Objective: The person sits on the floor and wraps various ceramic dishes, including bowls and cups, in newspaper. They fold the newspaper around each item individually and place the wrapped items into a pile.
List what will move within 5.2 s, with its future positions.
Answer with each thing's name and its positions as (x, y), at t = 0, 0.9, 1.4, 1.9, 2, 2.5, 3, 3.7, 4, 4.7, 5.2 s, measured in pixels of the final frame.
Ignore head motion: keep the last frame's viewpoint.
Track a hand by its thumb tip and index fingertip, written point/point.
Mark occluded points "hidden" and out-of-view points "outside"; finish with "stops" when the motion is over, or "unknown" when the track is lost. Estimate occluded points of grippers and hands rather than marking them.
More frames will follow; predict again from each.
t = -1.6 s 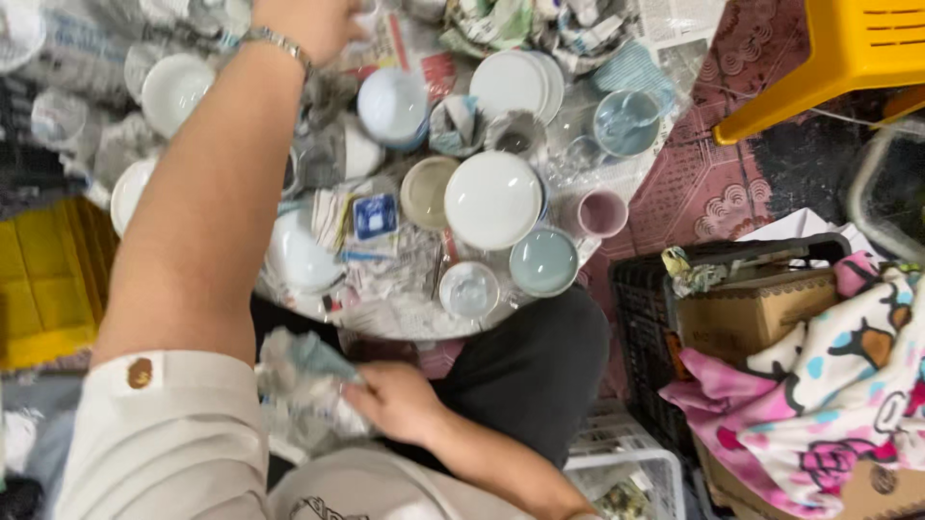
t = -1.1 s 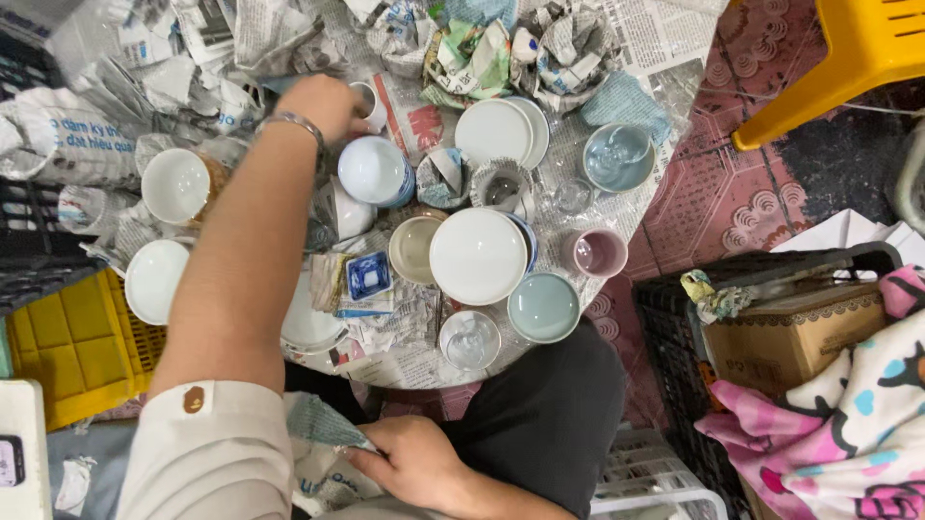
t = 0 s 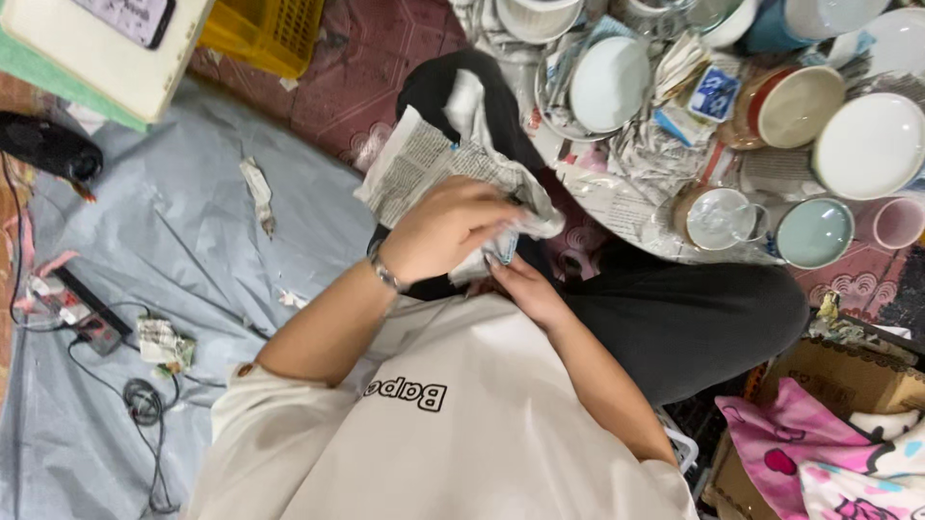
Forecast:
newspaper sheet with blue headline and teal text box: (448, 170) (399, 202) (443, 208) (444, 199) (444, 201) (449, 193) (453, 189) (444, 209) (440, 222) (443, 217) (446, 224)
left hand: (499, 222)/(514, 208) (493, 208)/(494, 172) (471, 192)/(475, 162) (459, 180)/(435, 113) (451, 181)/(413, 110) (456, 194)/(405, 110) (454, 200)/(405, 109) (469, 260)/(506, 178) (465, 264)/(506, 175) (396, 246)/(407, 228) (374, 224)/(386, 230)
right hand: (497, 260)/(482, 242) (514, 232)/(500, 220) (525, 238)/(519, 225) (540, 227)/(531, 210) (542, 224)/(528, 207) (536, 201)/(513, 184) (559, 183)/(540, 159) (509, 244)/(504, 218) (514, 269)/(507, 256) (501, 233)/(497, 219) (498, 204)/(496, 204)

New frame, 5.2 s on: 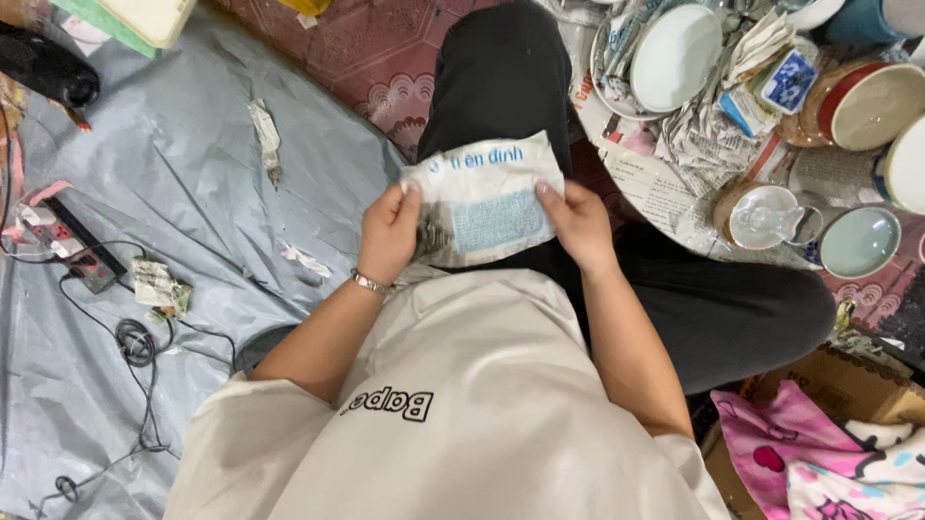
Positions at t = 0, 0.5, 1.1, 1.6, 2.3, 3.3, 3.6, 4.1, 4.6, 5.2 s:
newspaper sheet with blue headline and teal text box: (484, 199) (486, 194) (501, 186) (502, 184) (500, 163) (485, 186) (475, 195) (467, 192) (471, 191) (481, 194)
left hand: (415, 185)/(422, 195) (445, 186)/(421, 158) (512, 232)/(520, 173) (511, 232)/(518, 173) (523, 206)/(507, 141) (515, 218)/(499, 158) (506, 211)/(485, 147) (445, 227)/(397, 137) (484, 240)/(484, 175) (486, 271)/(485, 173)
right hand: (540, 188)/(535, 189) (534, 176)/(541, 186) (547, 172)/(549, 173) (556, 130)/(551, 135) (538, 191)/(536, 184) (527, 213)/(518, 194) (510, 232)/(491, 217) (497, 254)/(477, 231) (534, 223)/(513, 215) (526, 213)/(504, 200)

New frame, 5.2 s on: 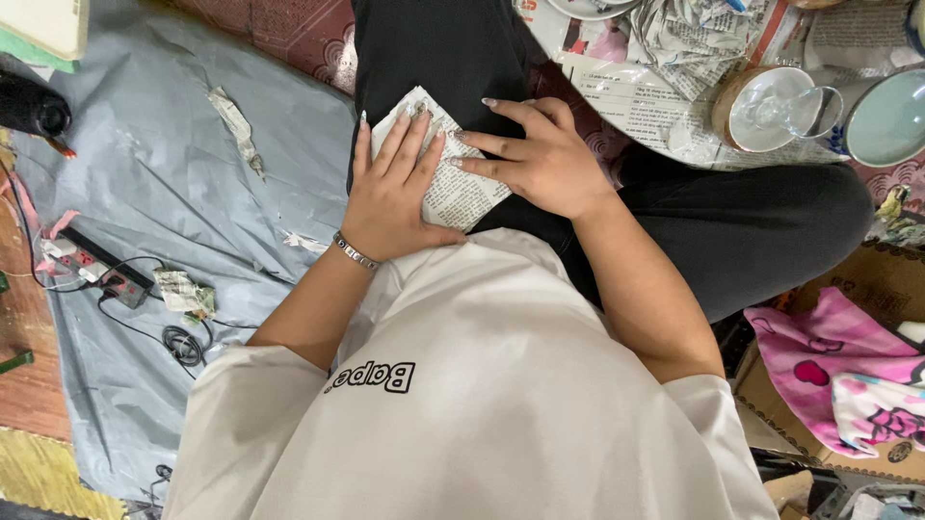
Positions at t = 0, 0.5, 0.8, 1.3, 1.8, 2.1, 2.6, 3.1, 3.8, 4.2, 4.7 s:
newspaper sheet with blue headline and teal text box: (441, 162) (439, 163) (430, 151) (446, 145) (582, 87) outside outside outside hidden hidden hidden
left hand: (466, 243)/(440, 137) (442, 243)/(447, 153) (418, 160)/(406, 140) (427, 140)/(374, 78) (554, 114)/(558, 82) outside outside outside outside outside (597, 12)/outside
right hand: (495, 172)/(466, 164) (482, 188)/(479, 173) (454, 141)/(477, 143) (477, 145)/(486, 150) (635, 92)/(652, 87) (592, 34)/outside (638, 15)/outside (643, 33)/(654, 9) (591, 11)/outside (596, 36)/outside outside

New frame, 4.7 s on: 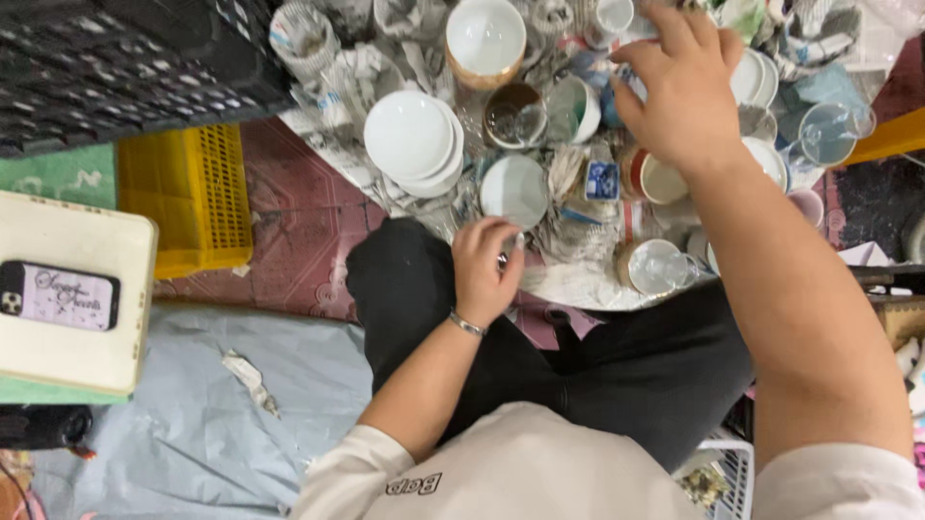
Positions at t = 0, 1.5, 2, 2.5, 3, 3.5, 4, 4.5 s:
small newspaper piece with blue lettering: hidden (602, 329) (577, 375) (572, 363) (574, 342) (563, 344) (557, 326) (550, 342)
left hand: (518, 247)/(514, 228) (571, 351)/(587, 311) (570, 363)/(569, 298) (559, 341)/(570, 309) (549, 339)/(548, 306) (523, 320)/(539, 315) (538, 325)/(537, 308) (548, 331)/(542, 291)
right hand: (626, 90)/(624, 59) (608, 367)/(616, 339) (588, 360)/(589, 348) (588, 342)/(602, 317) (580, 340)/(573, 329) (583, 351)/(578, 336) (610, 324)/(590, 304) (561, 348)/(563, 334)

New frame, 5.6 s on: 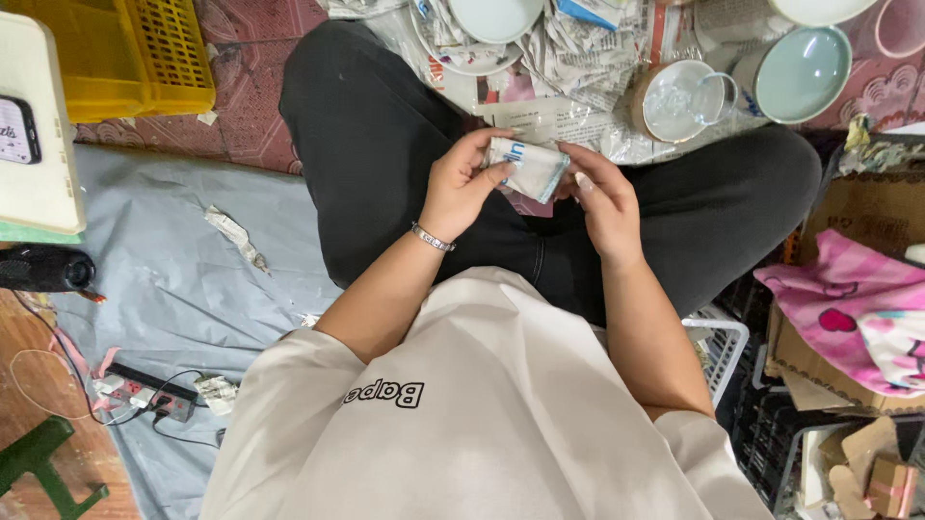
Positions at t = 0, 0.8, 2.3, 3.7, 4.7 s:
small pale blue plate: (496, 14) outside outside outside outside
small newspaper piece with blue lettering: (526, 168) outside hidden hidden hidden
left hand: (513, 169)/(512, 134) outside (456, 5)/outside outside outside
right hand: (572, 181)/(567, 151) (486, 65)/(495, 13) (480, 38)/outside (521, 167)/(508, 143) (519, 162)/(510, 139)

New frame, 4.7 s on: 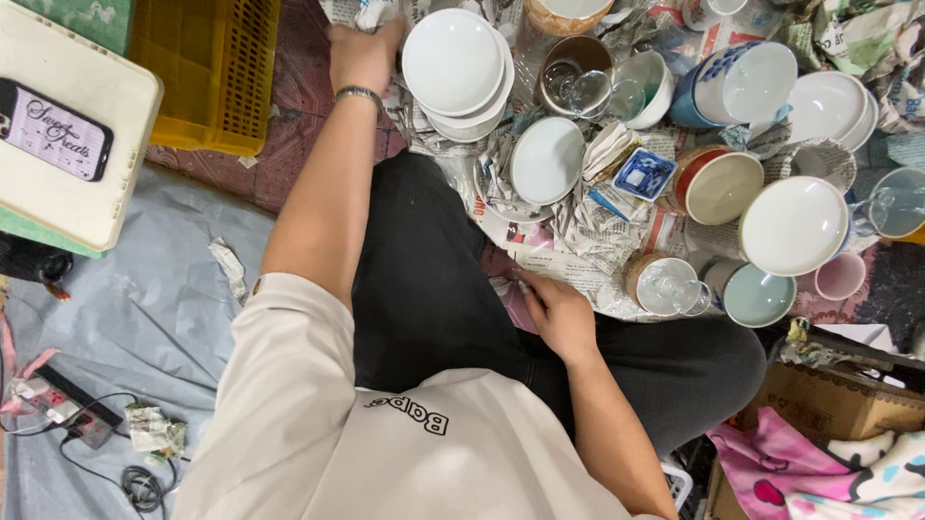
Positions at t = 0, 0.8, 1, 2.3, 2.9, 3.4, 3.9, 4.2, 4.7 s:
crumpled newspaper wrapping: (369, 14) (361, 30) (339, 39) (557, 290) (541, 301) (546, 304) (542, 311) (535, 311) (521, 320)
cream mug with dark blue pattern: hidden hidden hidden hidden (547, 263) (540, 277) (529, 284) (536, 277) (513, 270)
left hand: (398, 20)/(358, 33) (357, 44)/(327, 40) (328, 52)/(290, 50) (503, 280)/(494, 241) (542, 295)/(554, 269) (529, 336)/(521, 322) (524, 301)/(540, 262) (517, 282)/(517, 248) (487, 249)/(485, 226)
right hand: (525, 294)/(522, 274) (524, 291)/(522, 272) (525, 290)/(522, 273) (600, 301)/(582, 278) (557, 303)/(573, 277) (571, 306)/(577, 277) (565, 319)/(574, 279) (561, 307)/(561, 280) (560, 327)/(561, 292)

